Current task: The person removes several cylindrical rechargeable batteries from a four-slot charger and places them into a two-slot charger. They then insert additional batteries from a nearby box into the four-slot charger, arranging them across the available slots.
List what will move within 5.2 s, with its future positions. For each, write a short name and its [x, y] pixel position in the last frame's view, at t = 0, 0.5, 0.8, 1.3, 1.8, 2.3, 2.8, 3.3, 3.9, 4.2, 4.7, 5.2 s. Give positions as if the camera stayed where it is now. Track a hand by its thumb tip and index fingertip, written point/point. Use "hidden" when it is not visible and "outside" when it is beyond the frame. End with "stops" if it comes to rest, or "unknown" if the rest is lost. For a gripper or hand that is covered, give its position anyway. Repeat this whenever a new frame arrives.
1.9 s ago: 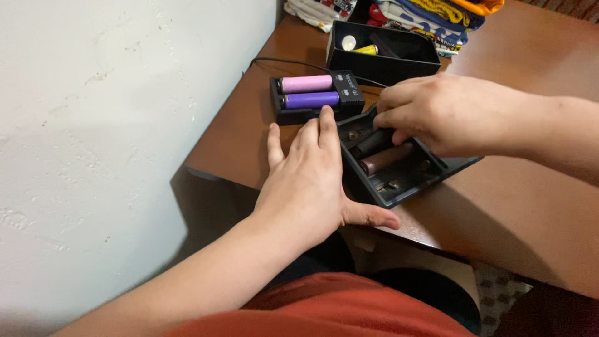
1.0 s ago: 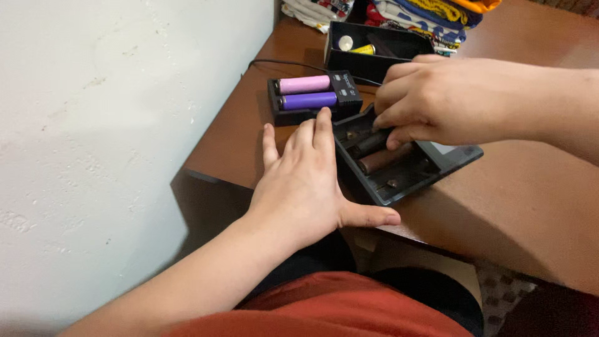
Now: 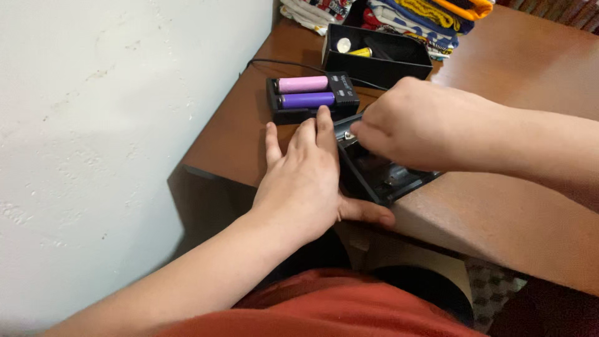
black four-slot charger: [398, 159] [395, 157] [395, 160] [399, 151] [412, 150] [422, 151] [430, 146] [429, 142] [431, 143] [429, 143] [429, 143] [432, 150]
black cylindrical battery: [364, 145] [358, 145] [360, 147] [425, 153] stops
black cylindrical battery: [377, 48] [377, 48] [377, 48] [377, 48] [377, 48] [376, 47] [468, 21] [491, 132] [450, 163] [443, 160] [445, 160] [457, 168]
left hand: [395, 229]/[318, 104] [393, 232]/[319, 104] [393, 228]/[319, 104] [399, 230]/[316, 103] [401, 190]/[349, 139] [422, 201]/[363, 155] [428, 195]/[403, 131] [422, 193]/[414, 140] [423, 193]/[418, 129] [420, 192]/[414, 132] [418, 189]/[412, 133] [399, 181]/[400, 123]
right hand: [355, 133]/[388, 148] [367, 143]/[363, 133] [372, 152]/[356, 137] [405, 111]/[388, 101] [440, 130]/[437, 102] [386, 44]/[394, 37] [490, 14]/[483, 11] [477, 150]/[483, 129] [468, 169]/[469, 153] [455, 164]/[455, 141] [453, 155]/[453, 136] [447, 88]/[438, 81]

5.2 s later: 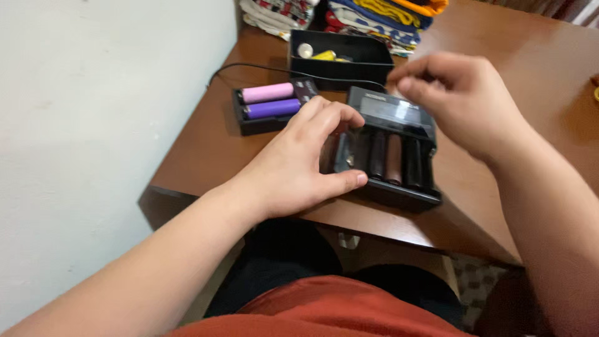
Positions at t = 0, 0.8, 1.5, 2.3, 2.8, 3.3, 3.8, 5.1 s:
black open box: [340, 61] [338, 54] [347, 52] [349, 53] [347, 53] [339, 48] [347, 52] [345, 54]
purple cylindrical battery: hidden hidden [310, 49] [310, 49] [310, 49] [309, 48] [367, 3] [409, 117]
yellow cylindrical battery: hidden hidden [336, 54] [365, 37] [349, 50] [341, 50] [329, 49] [329, 49]
left hand: [361, 181]/[358, 124] [320, 68]/[306, 4] [314, 80]/[316, 10] [314, 83]/[314, 13] [315, 82]/[316, 12] [314, 84]/[315, 11] [310, 69]/[311, 14] [347, 197]/[348, 130]
right hand: [402, 86]/[395, 79] [358, 59]/[368, 40] [364, 70]/[362, 50] [379, 33]/[383, 26] [364, 58]/[368, 33] [323, 46]/[336, 57] [372, 11]/[372, 20] [407, 119]/[399, 110]

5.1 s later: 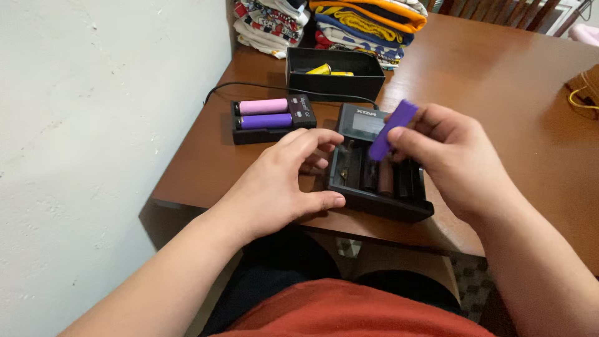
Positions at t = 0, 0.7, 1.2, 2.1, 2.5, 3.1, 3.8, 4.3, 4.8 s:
black four-slot charger: [379, 164] [373, 160] [370, 162] [373, 150] stops
black two-slot charger: [273, 118] [273, 118] [273, 118] [287, 126] [281, 125] stops
black cylindrical battery: [405, 181] [405, 181] [405, 181] [405, 181] [405, 181] [393, 170] [398, 162] [404, 159] [409, 158]
purple cylindrical battery: [392, 130] [348, 167] [347, 156] stops
left hand: [340, 206]/[338, 143] [342, 203]/[334, 157] [313, 157]/[305, 119] [309, 160]/[269, 96] [353, 181]/[356, 132] [352, 184]/[351, 136] stops
right hand: [393, 132]/[386, 124] [353, 159]/[356, 146] [360, 183]/[368, 118] [379, 169]/[407, 98] [438, 141]/[438, 126] [400, 151]/[393, 158] [390, 161]/[405, 164] [399, 176]/[431, 149] [393, 178]/[407, 149]

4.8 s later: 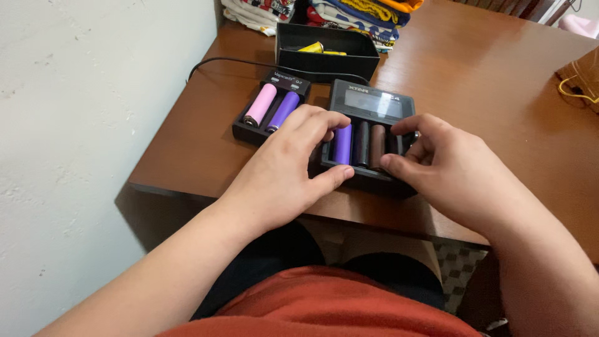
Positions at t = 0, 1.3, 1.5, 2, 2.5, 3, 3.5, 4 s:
black cylindrical battery: [410, 142] [391, 19] [364, 35] [379, 30] [377, 26] [376, 26] [374, 25] hidden
yellow cylindrical battery: [312, 48] [312, 48] [317, 46] [329, 42] [340, 38] [332, 39] [326, 40] [311, 43]
right hand: [388, 165]/[403, 136] [401, 34]/[408, 16] [375, 39]/[377, 22] [369, 43]/[375, 25] [380, 33]/[389, 17] [382, 34]/[388, 17] [385, 22]/[385, 8] [366, 43]/[362, 32]

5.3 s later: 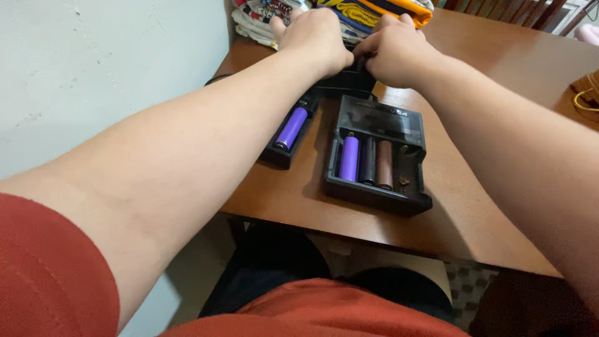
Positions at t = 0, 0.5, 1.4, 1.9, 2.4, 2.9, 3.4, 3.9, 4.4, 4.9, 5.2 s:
black open box: [343, 77] [343, 77] [334, 66] [333, 75] stops
black cylindrical battery: [360, 62] [371, 50] [376, 55] [347, 39] hidden hidden hidden hidden hidden hidden hidden
purple cylindrical battery: [349, 159] [349, 159] [349, 159] [349, 159] [349, 159] [348, 161] [355, 172] [366, 135] [351, 67] [374, 66] [373, 68]
left hand: [346, 59]/[329, 38] [347, 57]/[332, 43] [380, 71]/[357, 65] [345, 54]/[328, 52] [328, 79]/[326, 64] [347, 186]/[335, 132] [350, 202]/[336, 154] [348, 193]/[338, 178] [347, 189]/[336, 180] [346, 186]/[335, 177] [345, 184]/[334, 175]
right hand: [373, 64]/[357, 58] [379, 52]/[370, 36] [379, 50]/[378, 47] [361, 43]/[361, 38] [390, 55]/[383, 43] [377, 158]/[361, 143] [371, 182]/[350, 169] [377, 133]/[362, 125] [358, 68]/[356, 60] [357, 74]/[354, 75] [366, 75]/[362, 73]

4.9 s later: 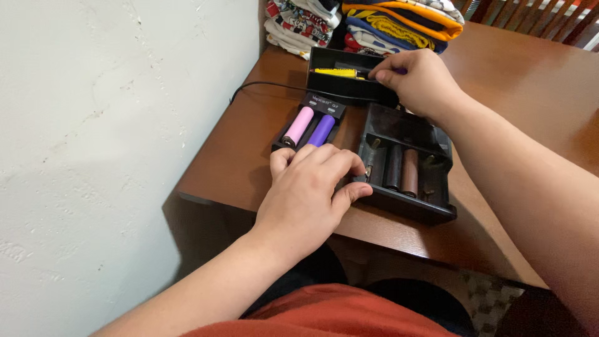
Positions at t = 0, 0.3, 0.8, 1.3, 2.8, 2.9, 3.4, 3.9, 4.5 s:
black four-slot charger: [406, 163] [405, 163] [402, 165] [395, 162] [395, 162] [396, 163] [389, 160] stops
black cylindrical battery: [393, 168] [393, 168] [393, 168] [386, 170] [375, 69] [369, 67] [373, 76] stops
brown cylindrical battery: [409, 172] [409, 172] [409, 172] [409, 172] [409, 172] [409, 172] [399, 176] [396, 182] [407, 171]
left hand: [369, 188]/[357, 178] [368, 186]/[356, 176] [364, 189]/[354, 176] [370, 200]/[358, 181] [361, 190]/[349, 169] [361, 191]/[349, 172] [362, 190]/[361, 177] [368, 193]/[370, 182] [365, 186]/[364, 186]
right hand: [379, 78]/[375, 79] [388, 79]/[384, 78] [399, 97]/[392, 86] [398, 170]/[377, 161] [384, 72]/[384, 60] [377, 71]/[378, 58] [410, 196]/[387, 178] [402, 189]/[380, 177] [407, 174]/[393, 162]

